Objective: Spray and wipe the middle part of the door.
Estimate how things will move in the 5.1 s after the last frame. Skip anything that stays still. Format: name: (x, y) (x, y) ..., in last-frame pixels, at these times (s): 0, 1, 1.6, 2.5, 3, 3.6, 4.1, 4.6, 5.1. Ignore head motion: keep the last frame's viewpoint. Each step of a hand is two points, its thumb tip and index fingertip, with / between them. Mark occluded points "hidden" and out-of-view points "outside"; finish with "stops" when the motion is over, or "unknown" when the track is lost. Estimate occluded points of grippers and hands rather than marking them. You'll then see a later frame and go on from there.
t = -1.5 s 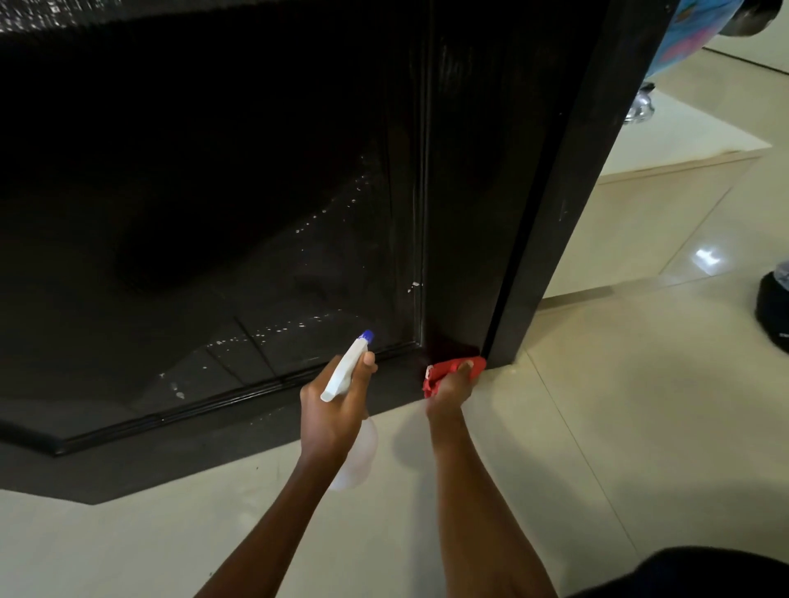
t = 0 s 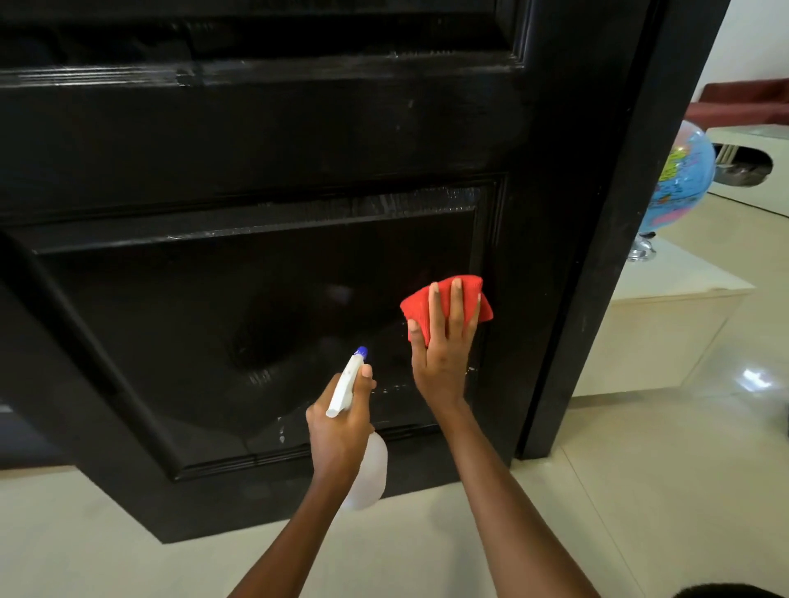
white spray bottle with blue nozzle: (357, 432) (326, 449) (324, 455) (350, 466) (358, 428) (356, 421) (295, 473) (294, 487) (291, 500)
red cloth: (446, 306) (424, 303) (422, 385) (441, 432) (459, 322) (447, 391) (369, 351) (378, 417) (427, 427)
left hand: (364, 373)/(367, 373) (333, 386)/(337, 389) (330, 394)/(340, 401) (361, 403)/(369, 415) (367, 370)/(373, 374) (366, 360)/(374, 367) (303, 423)/(310, 426) (310, 439)/(312, 440) (299, 452)/(298, 445)
right hand: (410, 319)/(439, 285) (384, 321)/(415, 288) (396, 411)/(409, 371) (436, 419)/(466, 411) (432, 321)/(478, 300) (432, 393)/(469, 370) (341, 387)/(349, 340) (390, 442)/(353, 425) (417, 415)/(451, 416)

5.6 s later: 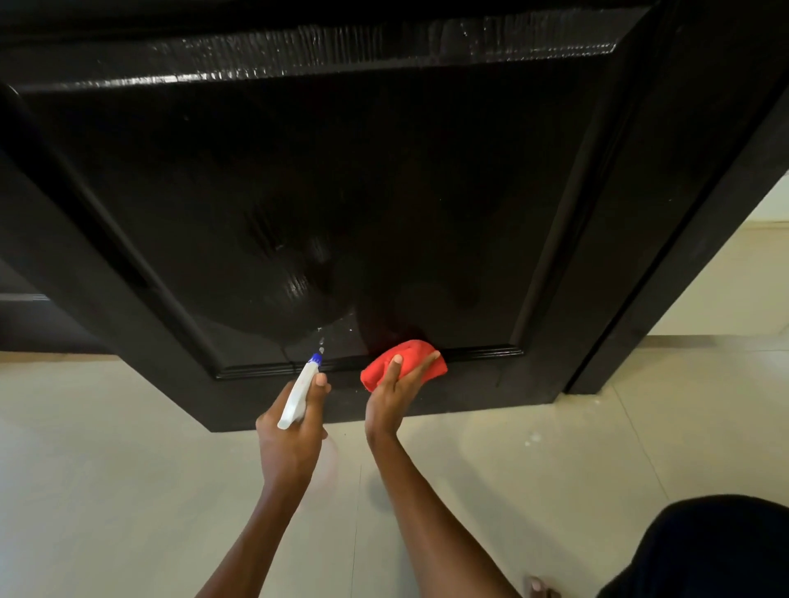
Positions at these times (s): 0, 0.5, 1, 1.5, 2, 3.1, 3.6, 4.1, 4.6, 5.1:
white spray bottle with blue nozzle: (307, 432) (321, 435) (271, 451) (275, 446) (267, 435) (196, 467) (161, 472) (142, 481) (115, 476) (116, 496)
red cloth: (403, 364) (489, 355) (364, 372) (398, 343) (359, 371) (307, 364) (208, 270) (242, 364) (170, 283) (215, 360)
left hand: (317, 382)/(316, 377) (331, 385)/(329, 378) (274, 402)/(281, 396) (284, 394)/(293, 394) (279, 390)/(288, 396) (204, 404)/(206, 418) (154, 404)/(172, 413) (132, 414)/(143, 415) (103, 407)/(121, 421) (113, 420)/(126, 432)
right hand: (397, 354)/(434, 349) (486, 344)/(520, 348) (355, 366)/(393, 354) (369, 355)/(391, 320) (378, 393)/(336, 383) (327, 383)/(280, 380) (208, 298)/(165, 273) (271, 376)/(226, 377) (185, 321)/(136, 302) (263, 379)/(221, 378)

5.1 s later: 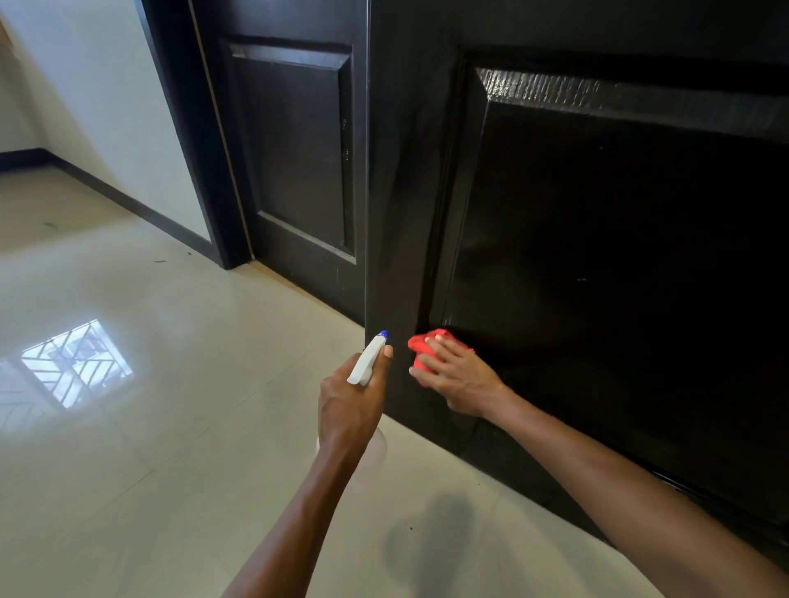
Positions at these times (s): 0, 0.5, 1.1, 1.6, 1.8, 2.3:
white spray bottle with blue nozzle: (362, 409) (406, 460) (507, 536) (613, 574) (600, 581) outside
red cloth: (430, 348) (555, 419) (764, 496) outside outside outside
left hand: (389, 351)/(389, 365) (435, 402)/(426, 414) (561, 499)/(541, 509) (676, 543)/(641, 546) (666, 543)/(608, 535) (718, 577)/(662, 585)
right hand: (459, 386)/(426, 365) (589, 457)/(540, 433) outside/(722, 491) outside outside outside

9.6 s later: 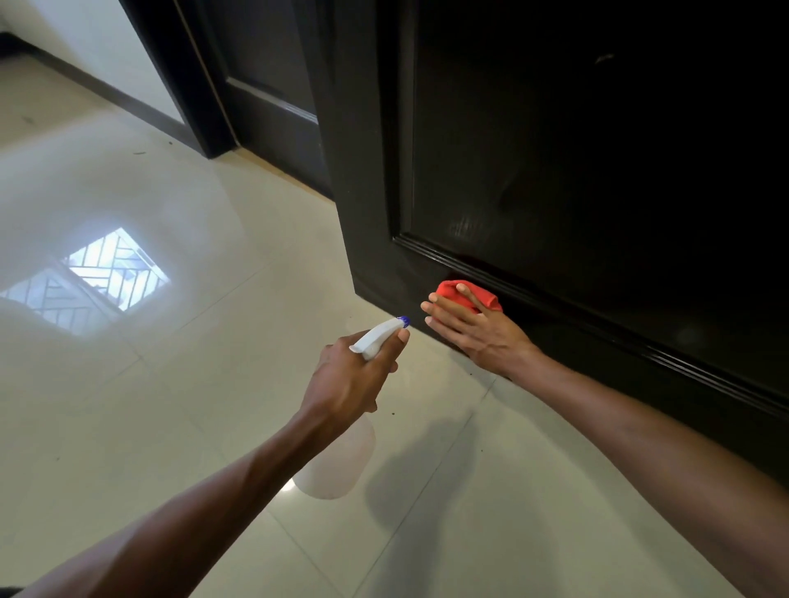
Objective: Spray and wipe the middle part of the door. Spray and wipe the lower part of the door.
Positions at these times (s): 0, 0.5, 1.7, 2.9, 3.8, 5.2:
white spray bottle with blue nozzle: (355, 409) (329, 422) (359, 366) outside hidden hidden
red cloth: (467, 300) (451, 327) (508, 324) outside hidden hidden
left hand: (401, 325)/(397, 346) (371, 331)/(371, 346) (385, 280)/(388, 304) outside unknown
right hand: (461, 332)/(428, 308) (442, 364)/(425, 340) (511, 351)/(478, 327) outside unknown

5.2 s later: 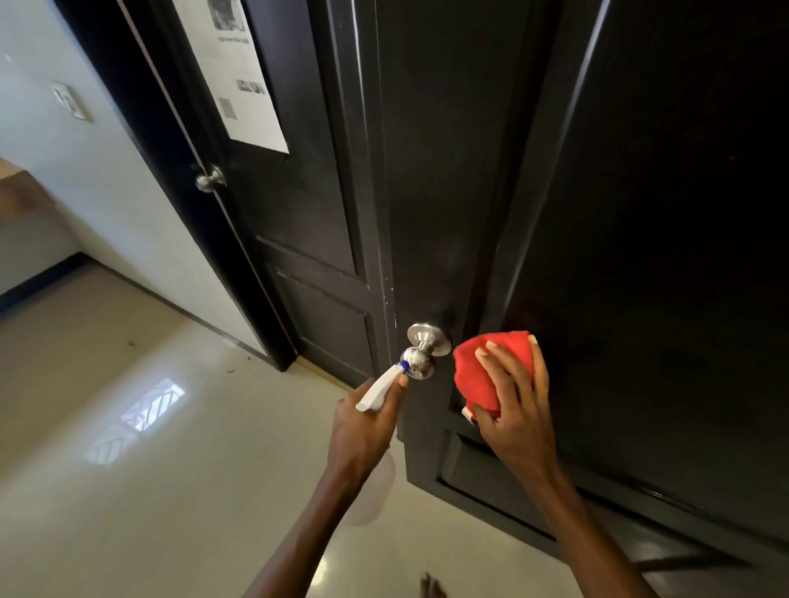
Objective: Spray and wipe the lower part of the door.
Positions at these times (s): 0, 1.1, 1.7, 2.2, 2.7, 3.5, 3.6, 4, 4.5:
white spray bottle with blue nozzle: (374, 444) (309, 371) (305, 375) (310, 370) (299, 367) (303, 369) (301, 369) (300, 372) (307, 368)
red cloth: (496, 369) (423, 345) (426, 350) (418, 338) (444, 355) (409, 372) (409, 372) (420, 351) (434, 377)
left hand: (403, 379)/(399, 389) (331, 329)/(345, 344) (329, 334)/(341, 351) (335, 330)/(349, 344) (326, 332)/(335, 341) (324, 331)/(340, 345) (323, 332)/(340, 349) (327, 334)/(339, 350) (331, 333)/(341, 343)
right hand: (469, 394)/(487, 349) (382, 365)/(397, 325) (395, 354)/(408, 323) (401, 343)/(424, 321) (438, 346)/(458, 338) (430, 367)/(414, 350) (432, 370)/(416, 352) (396, 364)/(420, 338) (413, 392)/(422, 371)

